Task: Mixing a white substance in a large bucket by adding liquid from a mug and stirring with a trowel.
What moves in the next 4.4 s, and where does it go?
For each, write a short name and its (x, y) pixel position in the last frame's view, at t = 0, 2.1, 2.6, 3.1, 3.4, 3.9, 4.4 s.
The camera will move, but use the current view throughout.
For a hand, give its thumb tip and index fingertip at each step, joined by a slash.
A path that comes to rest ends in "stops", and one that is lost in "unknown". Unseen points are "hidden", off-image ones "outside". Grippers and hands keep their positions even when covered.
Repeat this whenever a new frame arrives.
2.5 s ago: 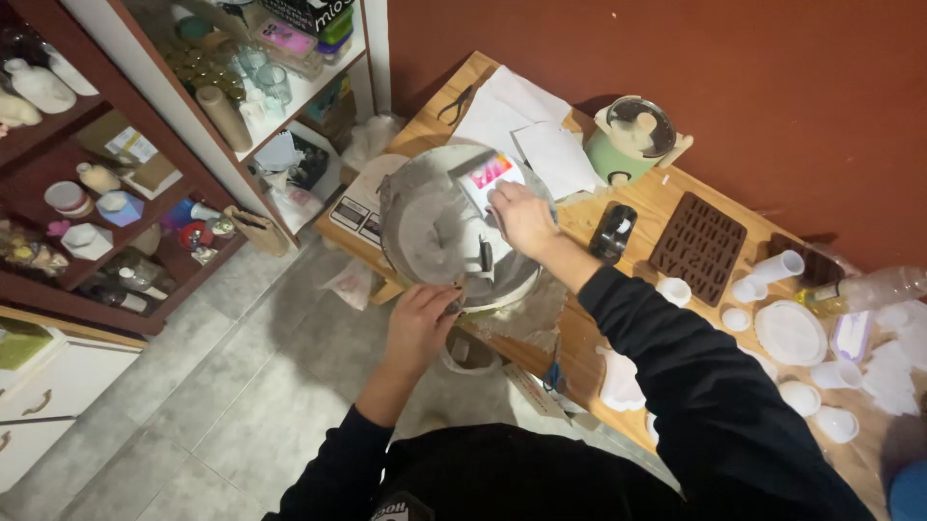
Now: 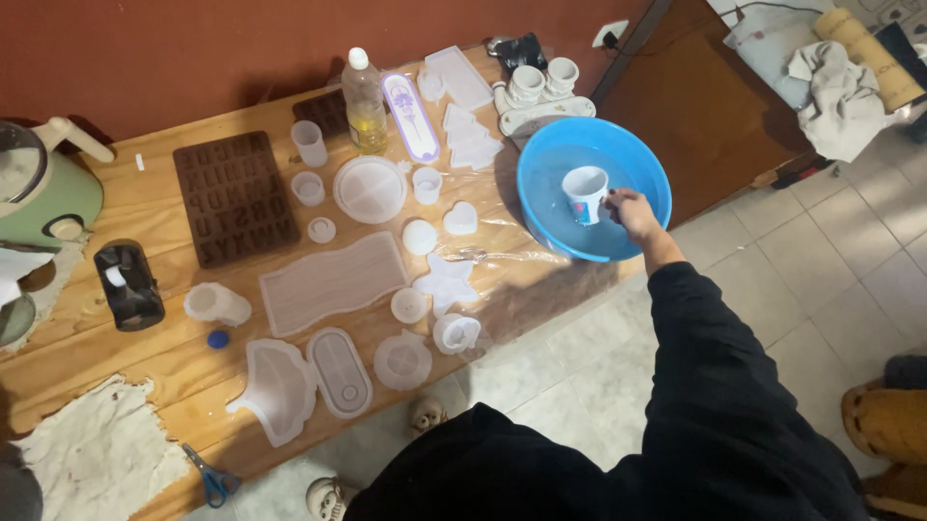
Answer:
white mug with colorful print: (585, 194) (668, 190) (612, 206) (258, 311) outside outside outside
right hand: (608, 194)/(602, 199) (699, 208)/(696, 216) (636, 214)/(639, 224) unknown

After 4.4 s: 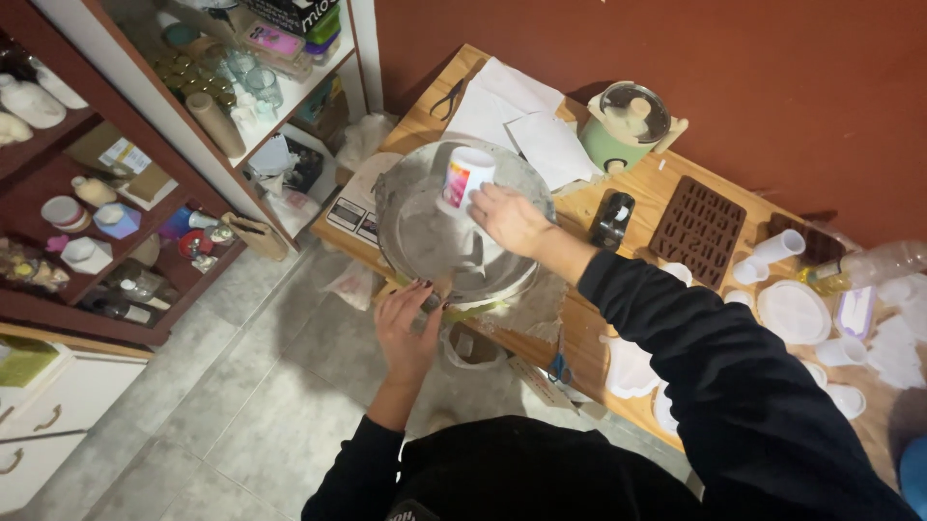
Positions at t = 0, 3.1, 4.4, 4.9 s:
white mug with colorful print: (466, 181) outside outside hidden
metal trowel with wooden handle: (458, 272) hidden (483, 293) (483, 293)
right hand: (485, 222)/(475, 209) outside outside unknown

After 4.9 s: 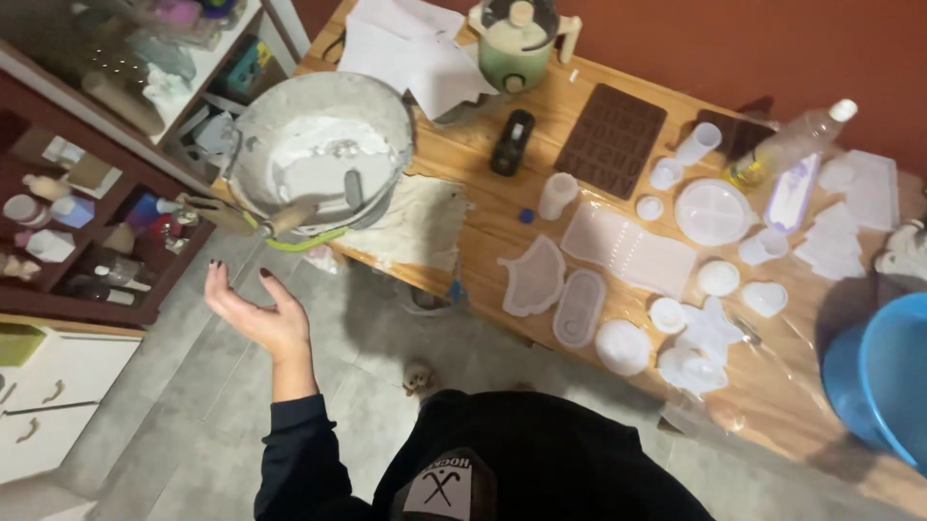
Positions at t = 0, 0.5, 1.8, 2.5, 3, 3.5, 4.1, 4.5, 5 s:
white mug with colorful print: hidden hidden (318, 120) (316, 97) (724, 205) (786, 387) (790, 391) (743, 359) (743, 359)
left hand: (263, 274)/(224, 264) (210, 281)/(167, 271) (168, 297)/(135, 288) (182, 292)/(152, 283) unknown

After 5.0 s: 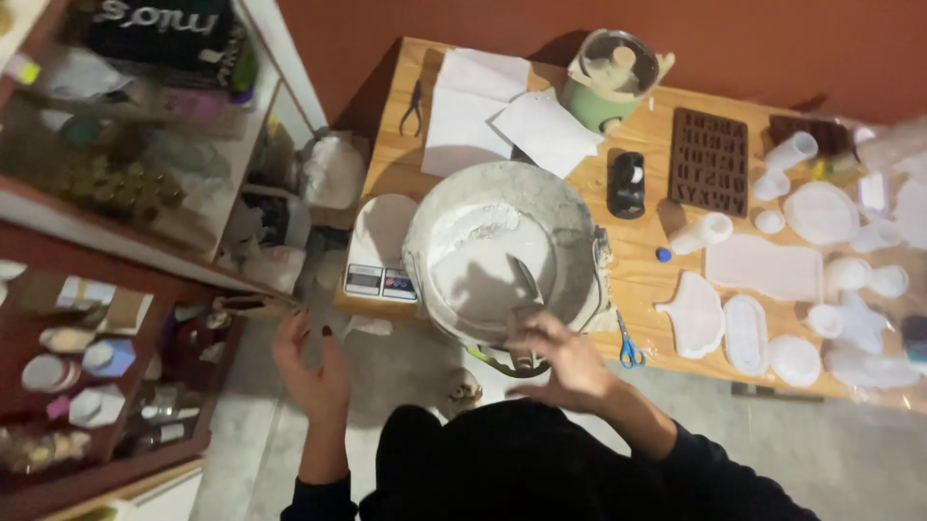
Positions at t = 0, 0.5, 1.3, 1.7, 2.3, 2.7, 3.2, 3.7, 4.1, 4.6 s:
metal trowel with wooden handle: (527, 297) (551, 245) (493, 195) (517, 221) (528, 256) (539, 253) (522, 213) (550, 272) (522, 210) (533, 218)
left hand: (327, 330)/(302, 313) (422, 209)/(417, 183) (457, 181)/(461, 178) (457, 182)/(459, 185) stops
right hand: (514, 373)/(514, 340) (552, 244)/(555, 234) (495, 181)/(488, 188) (517, 207)/(508, 217) (536, 255)/(528, 266) (551, 251)/(542, 252) (528, 202)/(522, 206) (566, 267)/(553, 284) (547, 207)/(540, 212) (549, 209)/(539, 218)

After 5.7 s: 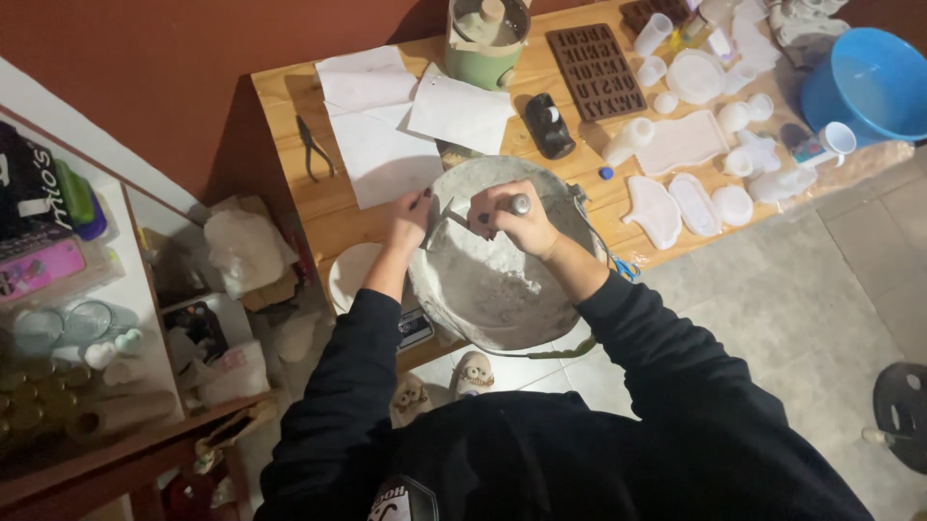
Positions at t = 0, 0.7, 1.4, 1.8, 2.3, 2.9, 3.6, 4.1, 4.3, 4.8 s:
metal trowel with wooden handle: (466, 220) (544, 254) (488, 212) (555, 247) (513, 214) (523, 280) (512, 217) (556, 219) (518, 203) (547, 235)
right hand: (489, 220)/(493, 228) (572, 259)/(570, 261) (508, 207)/(499, 211) (577, 244)/(568, 247) (539, 207)/(529, 207) (539, 289)/(542, 285) (526, 213)/(522, 218) (576, 205)/(565, 209) (534, 198)/(531, 200) (559, 229)/(557, 234)

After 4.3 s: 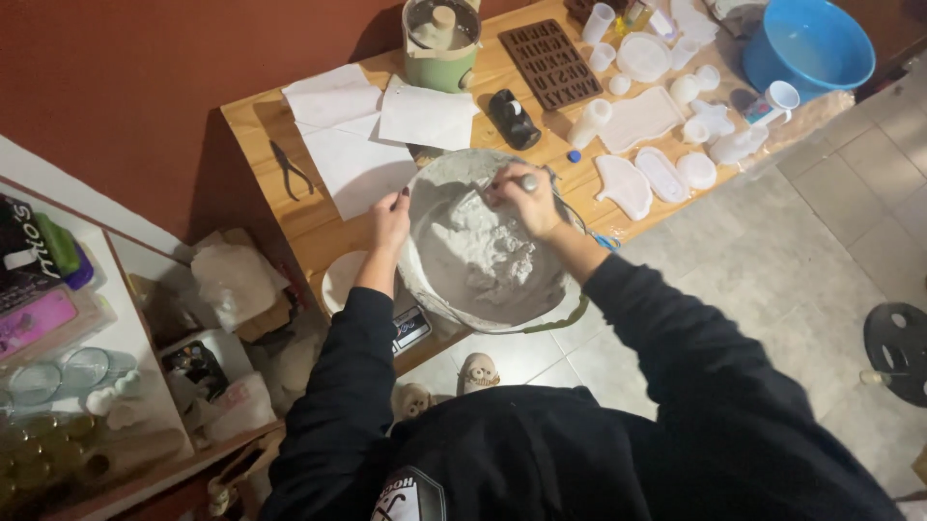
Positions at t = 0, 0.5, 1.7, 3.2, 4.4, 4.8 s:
metal trowel with wooden handle: (490, 195) (521, 222) (486, 210) (528, 215) (516, 222) (509, 240)
large gray bucket with green handle: (487, 242) (487, 241) (492, 242) (455, 234) stops
left hand: (406, 190)/(407, 196) (405, 188)/(407, 197) (329, 251)/(316, 238) (478, 319)/(455, 328) (480, 317)/(453, 326) (473, 321)/(456, 333)
right hand: (504, 188)/(501, 191) (532, 215)/(530, 220) (499, 224)/(490, 210) (492, 151)/(499, 163) (478, 160)/(495, 167) (471, 204)/(486, 209)

